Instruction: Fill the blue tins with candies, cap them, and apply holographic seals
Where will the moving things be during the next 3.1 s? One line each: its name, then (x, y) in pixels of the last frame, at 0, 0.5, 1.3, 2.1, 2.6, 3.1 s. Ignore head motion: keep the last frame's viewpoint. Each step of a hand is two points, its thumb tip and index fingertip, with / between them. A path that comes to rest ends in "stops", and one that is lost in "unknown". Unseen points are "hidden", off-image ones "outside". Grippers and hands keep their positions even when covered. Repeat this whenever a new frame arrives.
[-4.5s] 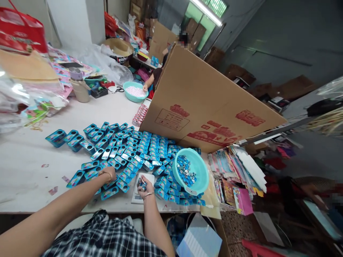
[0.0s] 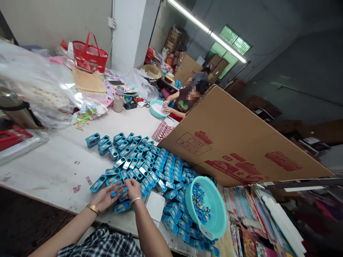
handful of small blue round caps: (115, 193) (134, 184) hidden hidden hidden (130, 185)
left hand: (114, 183)/(120, 184) (116, 180)/(115, 179) (117, 183)/(117, 177) (125, 184)/(132, 174) (130, 182)/(133, 173) (131, 177)/(134, 178)
right hand: (127, 179)/(124, 183) (135, 177)/(135, 178) (125, 181)/(128, 177) (133, 179)/(135, 172) (133, 175)/(139, 172) (138, 175)/(138, 174)

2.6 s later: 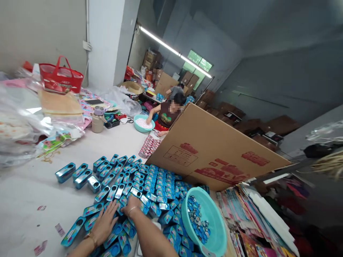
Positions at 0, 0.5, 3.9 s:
left hand: (118, 216)/(121, 204) (119, 210)/(123, 211) (164, 204)/(161, 205)
right hand: (122, 207)/(128, 202) (127, 206)/(128, 204) (200, 210)/(200, 212)

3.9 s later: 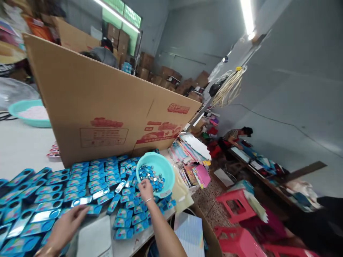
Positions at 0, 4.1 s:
left hand: (87, 209)/(87, 211) (17, 212)/(10, 220)
right hand: (138, 182)/(140, 184) (51, 198)/(58, 199)

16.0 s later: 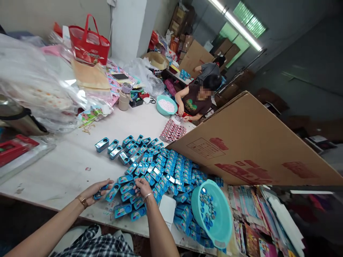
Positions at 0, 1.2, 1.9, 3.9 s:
handful of small blue round caps: (99, 195) hidden (98, 188) (108, 167)
left hand: (113, 179)/(112, 183) (118, 186)/(114, 184) (113, 176)/(111, 180) (114, 160)/(114, 162)
right hand: (135, 180)/(135, 181) (131, 186)/(135, 179) (141, 179)/(143, 175) (146, 147)/(146, 151)

